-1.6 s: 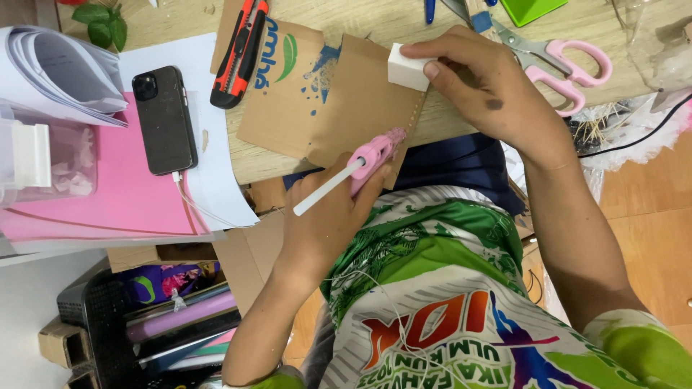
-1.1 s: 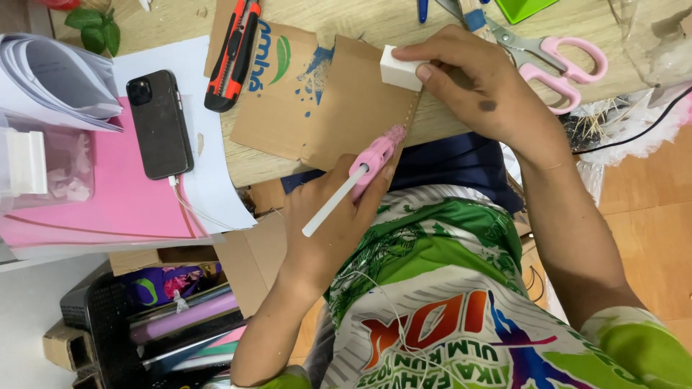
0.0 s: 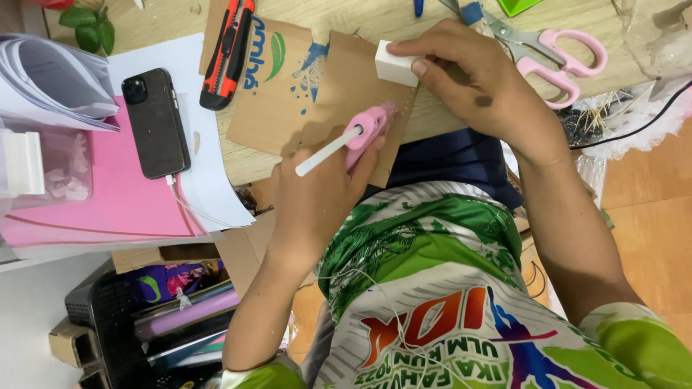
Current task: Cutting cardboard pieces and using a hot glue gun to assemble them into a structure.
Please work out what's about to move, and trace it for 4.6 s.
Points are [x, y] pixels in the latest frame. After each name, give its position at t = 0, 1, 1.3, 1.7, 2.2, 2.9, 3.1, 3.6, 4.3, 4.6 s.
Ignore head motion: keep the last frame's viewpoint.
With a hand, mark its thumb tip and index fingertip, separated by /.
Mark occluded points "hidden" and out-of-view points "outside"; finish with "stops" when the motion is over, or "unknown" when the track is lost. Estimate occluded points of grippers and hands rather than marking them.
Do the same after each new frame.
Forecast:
pink hot glue gun: [367, 129] [385, 130] [383, 124] [390, 120] [391, 111] [367, 126] [364, 130] [374, 154] [294, 92] [285, 90]
left hand: [380, 144]/[356, 153] [387, 136]/[360, 142] [391, 135]/[362, 141] [390, 129]/[359, 145] [393, 126]/[359, 148] [377, 140]/[347, 153] [376, 146]/[348, 157] [371, 158]/[342, 174] [311, 102]/[302, 145] [304, 102]/[302, 140]
right hand: [417, 65]/[393, 49] [416, 65]/[393, 51] [416, 66]/[393, 51] [417, 64]/[393, 49] [416, 66]/[392, 48] [414, 66]/[391, 50] [413, 64]/[389, 49] [415, 67]/[391, 52] [397, 114]/[391, 102] [384, 129]/[391, 129]

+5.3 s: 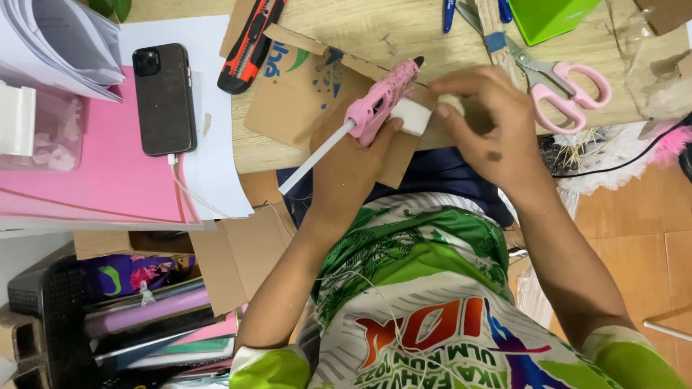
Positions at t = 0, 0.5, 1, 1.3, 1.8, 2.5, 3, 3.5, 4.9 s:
pink hot glue gun: [381, 102] [380, 84] [371, 79] [345, 76] [326, 79] [278, 106] [362, 132] [372, 120] [366, 109]
folded cardboard structure with white foam block: [337, 95] [338, 85] [332, 75] [328, 66] [339, 81] [331, 87] [332, 62] [341, 61] [345, 60]
left hand: [397, 117]/[386, 114] [396, 104]/[382, 98] [394, 99]/[373, 97] [361, 95]/[351, 113] [352, 92]/[360, 76] [311, 111]/[311, 92] [379, 143]/[358, 152] [390, 132]/[385, 120] [387, 121]/[371, 119]
right hand: [433, 109]/[427, 87] [415, 106]/[421, 86] [409, 110]/[423, 84] [415, 91]/[418, 44] [409, 97]/[422, 74] [404, 112]/[412, 94] [419, 71]/[423, 40] [400, 121]/[417, 52] [397, 148]/[420, 56]

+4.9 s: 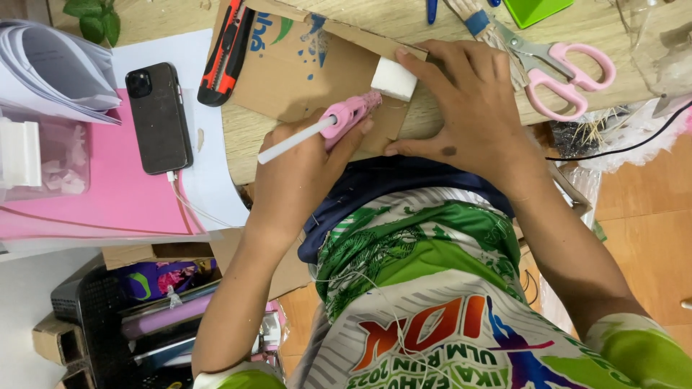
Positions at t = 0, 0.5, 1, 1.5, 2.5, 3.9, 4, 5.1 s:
pink hot glue gun: [347, 117] [362, 118] [368, 123] [370, 128] [370, 131] [364, 124] [369, 132] [365, 130]
left hand: [368, 128]/[355, 126] [377, 127]/[351, 138] [387, 133]/[351, 156] [386, 137]/[352, 150] [383, 134]/[353, 145] [385, 135]/[352, 155] [385, 136]/[350, 155] [379, 132]/[347, 148]

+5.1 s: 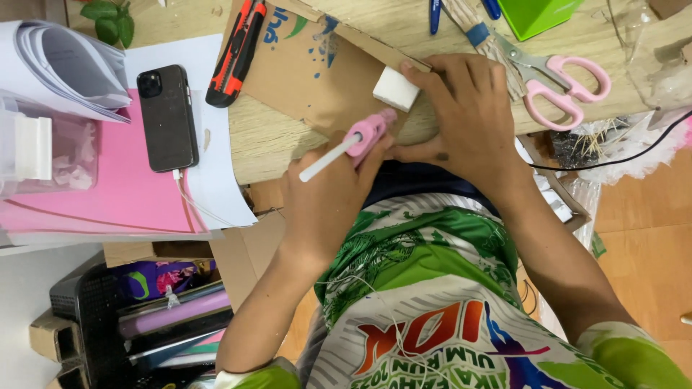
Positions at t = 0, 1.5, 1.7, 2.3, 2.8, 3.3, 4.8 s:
pink hot glue gun: [368, 134] [221, 151] [231, 147] [318, 157] [358, 140] [364, 137] [355, 153]
folded cardboard structure with white foam block: [331, 69] [302, 91] [303, 89] [300, 82] [306, 82] stops
left hand: [381, 136]/[349, 151] [229, 153]/[267, 141] [237, 153]/[260, 119] [334, 173]/[335, 131] [367, 152]/[351, 151] [372, 148]/[350, 148] [365, 164]/[341, 174]
right hand: [377, 153]/[406, 68] [376, 119]/[369, 98] [379, 119]/[371, 99] [392, 98]/[371, 79] stops

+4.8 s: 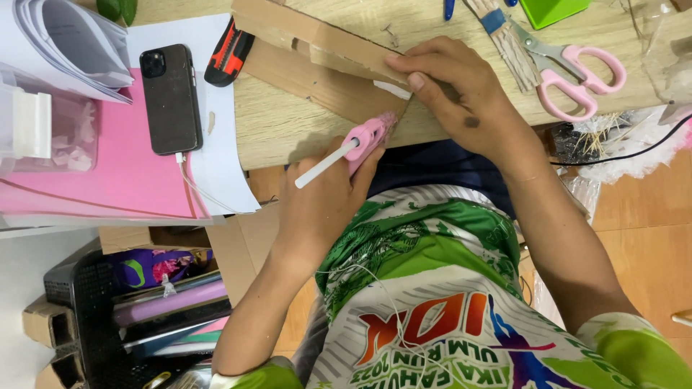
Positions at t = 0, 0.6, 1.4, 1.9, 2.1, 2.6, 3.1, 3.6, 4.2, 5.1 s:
pink hot glue gun: [367, 138] [353, 159] [373, 118] [350, 160] [345, 149] [365, 113] [357, 125] [344, 160] [345, 152] [361, 148]
left hand: [377, 150]/[351, 160] [364, 170]/[345, 171] [377, 132]/[357, 140] [360, 166]/[343, 168] [356, 156]/[336, 167] [372, 126]/[348, 143] [365, 138]/[344, 153] [356, 169]/[349, 145] [360, 161]/[358, 141] [371, 157]/[355, 169]

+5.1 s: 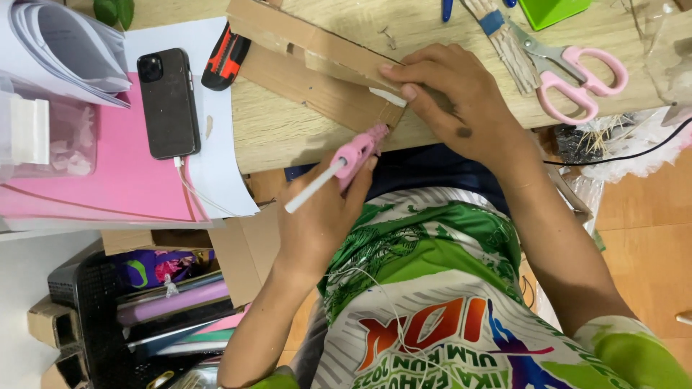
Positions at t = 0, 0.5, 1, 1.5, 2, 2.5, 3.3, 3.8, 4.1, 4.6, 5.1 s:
pink hot glue gun: [357, 153] [358, 149] [358, 139] [355, 123] [363, 123] [366, 133] [198, 44] outside outside outside outside
folded cardboard structure with white foam block: [317, 64] [314, 62] [316, 64] [315, 63] [317, 64] [317, 62] [335, 72] [583, 21] [586, 22] [455, 30] [393, 59]
left hand: [367, 162]/[351, 175] [369, 159]/[346, 177] [370, 150]/[345, 166] [370, 140]/[347, 148] [371, 134]/[347, 147] [371, 143]/[348, 153] [202, 108]/[210, 80] outside outside [368, 114]/[392, 80] [375, 167]/[405, 164]
right hand: [404, 89]/[382, 70] [403, 88]/[382, 73] [405, 88]/[382, 72] [404, 89]/[380, 69] [408, 87]/[383, 67] [407, 86]/[383, 68] [423, 93]/[413, 71] outside outside [561, 132]/[544, 123] [455, 171]/[467, 152]

